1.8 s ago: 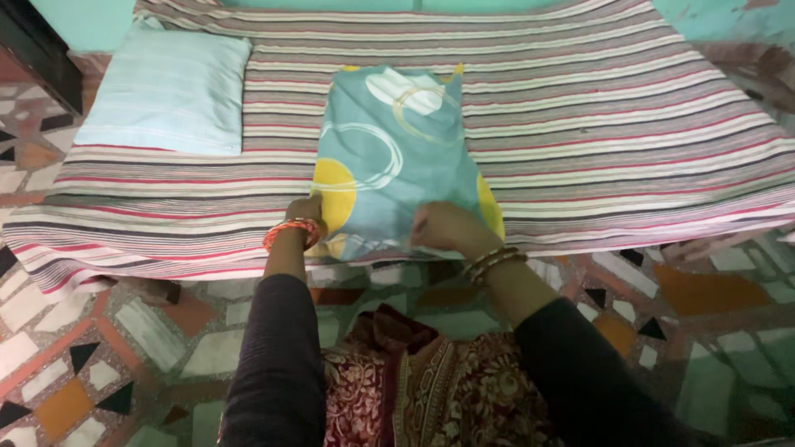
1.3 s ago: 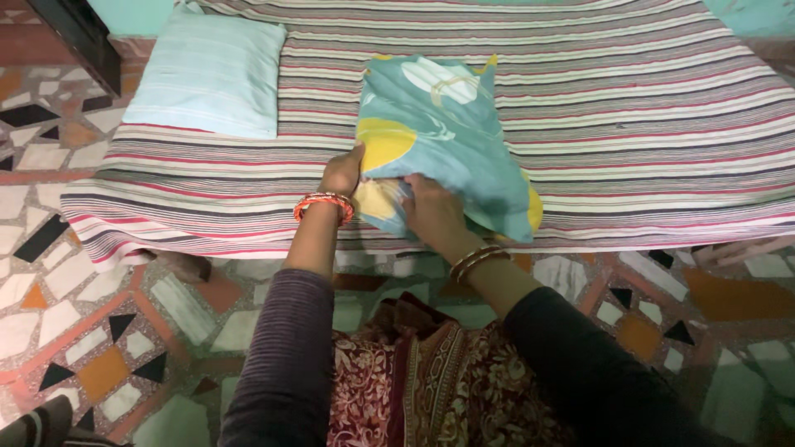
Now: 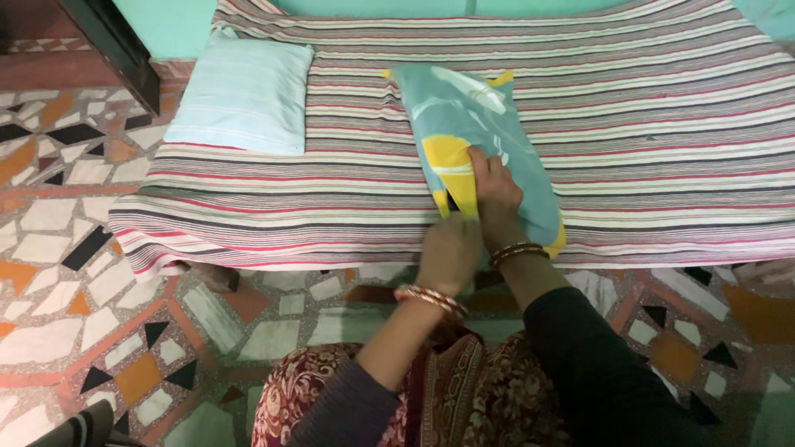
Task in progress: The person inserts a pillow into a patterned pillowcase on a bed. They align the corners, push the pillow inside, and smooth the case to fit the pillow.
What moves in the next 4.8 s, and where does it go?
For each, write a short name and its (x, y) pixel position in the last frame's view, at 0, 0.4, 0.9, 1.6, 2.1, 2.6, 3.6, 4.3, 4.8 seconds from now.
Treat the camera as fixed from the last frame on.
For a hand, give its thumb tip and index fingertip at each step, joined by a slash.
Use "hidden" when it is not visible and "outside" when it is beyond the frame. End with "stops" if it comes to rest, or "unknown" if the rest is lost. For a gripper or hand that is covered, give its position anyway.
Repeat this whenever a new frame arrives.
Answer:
pillow in teal patterned pillowcase: (475, 151) (470, 168) (460, 164) (447, 175) (434, 156) (437, 163) (451, 190) (506, 144) (437, 128)
left hand: (473, 230)/(468, 231) (445, 232)/(421, 235) (451, 243)/(421, 211) (410, 190)/(383, 212) (462, 200)/(428, 140) (442, 203)/(428, 149) (418, 229)/(394, 218) (438, 160)/(413, 178) (387, 157)/(413, 154)
right hand: (468, 175)/(471, 148) (443, 205)/(446, 192) (479, 244)/(476, 231) (540, 229)/(554, 236) (491, 175)/(498, 198) (454, 243)/(475, 259) (486, 208)/(529, 190) (540, 119)/(541, 89) (429, 143)/(425, 116)

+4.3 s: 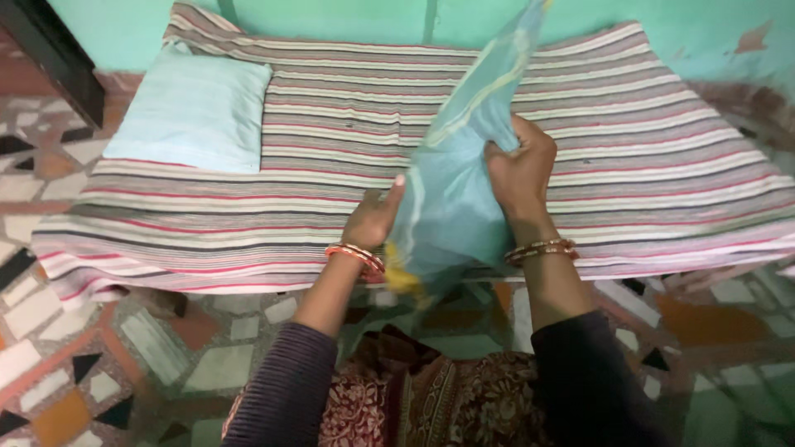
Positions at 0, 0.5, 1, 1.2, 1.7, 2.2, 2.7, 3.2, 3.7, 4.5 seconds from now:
pillow in teal patterned pillowcase: (462, 168) (398, 152) (336, 183) (340, 183) (347, 184) (346, 189) (347, 193) (355, 192) (403, 229) (401, 169)
left hand: (399, 183)/(376, 200) (350, 180)/(375, 177) (276, 189)/(277, 224) (298, 166)/(231, 187) (333, 203)/(341, 201) (319, 272)/(318, 261) (330, 290)/(315, 279) (333, 226)/(307, 227) (318, 202)/(284, 215) (310, 176)/(303, 210)
right hand: (491, 146)/(491, 119) (391, 167)/(386, 142) (397, 255)/(408, 212) (411, 235)/(416, 200) (382, 268)/(392, 269) (392, 296)/(399, 288) (371, 255)/(389, 243) (388, 224)/(387, 226) (496, 228)/(516, 220) (455, 163)/(460, 139)

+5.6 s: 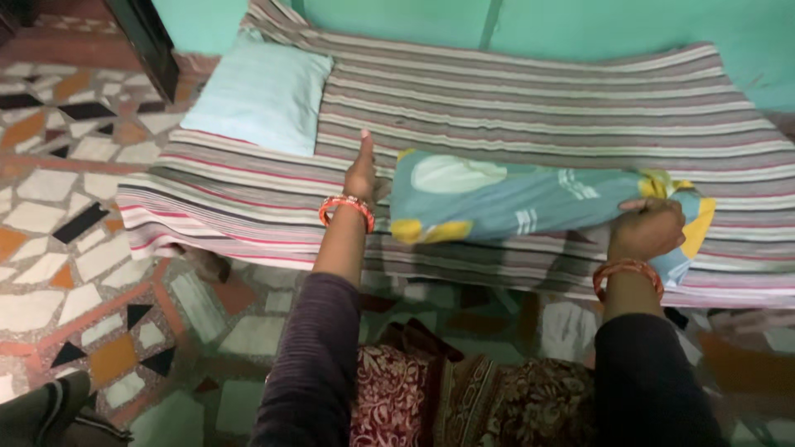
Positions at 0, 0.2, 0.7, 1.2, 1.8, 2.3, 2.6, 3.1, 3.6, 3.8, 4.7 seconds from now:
pillow in teal patterned pillowcase: (540, 205) (538, 201) (528, 209) (528, 209) (525, 214) (529, 203) (465, 189) (400, 152) (403, 178) (404, 175) (410, 175)
left hand: (365, 131)/(372, 157) (390, 190)/(369, 209) (368, 204)/(352, 225) (381, 206)/(369, 211) (386, 237)/(379, 235) (399, 164)/(392, 168) (331, 130)/(336, 148) (238, 165)/(237, 170) (367, 159)/(325, 137) (394, 171)/(353, 147) (432, 210)/(402, 178)
right hand: (634, 215)/(625, 209) (625, 216)/(643, 210) (498, 253)/(501, 238) (506, 264)/(509, 246) (488, 269)/(484, 258) (606, 227)/(655, 237) (609, 216)/(607, 228) (537, 193)/(534, 197) (512, 199)/(524, 218) (528, 196)/(528, 204) (568, 252)/(571, 259)

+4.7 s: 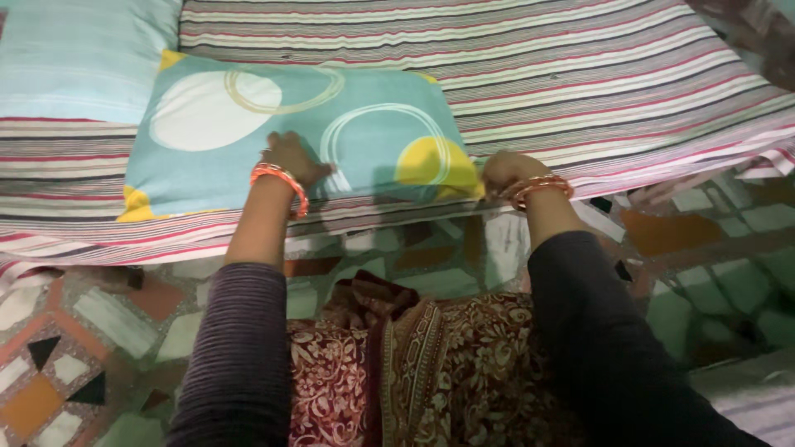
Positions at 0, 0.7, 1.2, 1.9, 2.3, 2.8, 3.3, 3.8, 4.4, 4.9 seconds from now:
pillow in teal patterned pillowcase: (298, 137) (287, 146) (300, 145) (300, 147) (296, 141) (257, 77) (319, 99) (325, 121) (339, 125) (329, 152)
left hand: (333, 172)/(292, 142) (306, 213)/(286, 167) (307, 205)/(296, 175) (252, 195)/(232, 200) (143, 185)/(165, 203) outside (130, 66)/(109, 51) (206, 158)/(201, 187) (201, 159)/(223, 176) (189, 159)/(181, 169)
right hand: (485, 183)/(490, 190) (456, 204)/(471, 183) (393, 192)/(385, 166) (376, 241)/(391, 227) (411, 147)/(408, 165) (474, 45)/(467, 59) (439, 48)/(472, 12) (445, 159)/(476, 150) (514, 146)/(502, 145) (463, 161)/(486, 167)

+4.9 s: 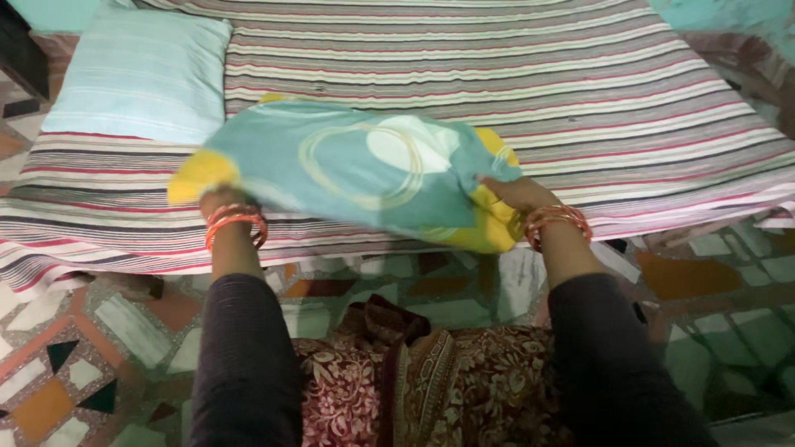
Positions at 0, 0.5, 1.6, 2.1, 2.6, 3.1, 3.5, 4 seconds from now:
pillow in teal patterned pillowcase: (360, 168) (372, 172) (371, 173) (375, 174) (383, 169) (377, 164) (375, 167) (365, 165)
left hand: (229, 167)/(220, 175) (351, 201)/(330, 170) (238, 204)/(227, 201) (230, 232)/(218, 224) (231, 225)/(220, 227) (194, 242)/(179, 241) (215, 213)/(214, 222) (204, 231)/(194, 235)
right hand: (488, 183)/(510, 190) (540, 169)/(539, 185) (443, 196)/(449, 177) (416, 231)/(415, 216) (389, 232)/(388, 201) (418, 254)/(385, 191) (421, 240)/(387, 214) (428, 245)/(401, 221)

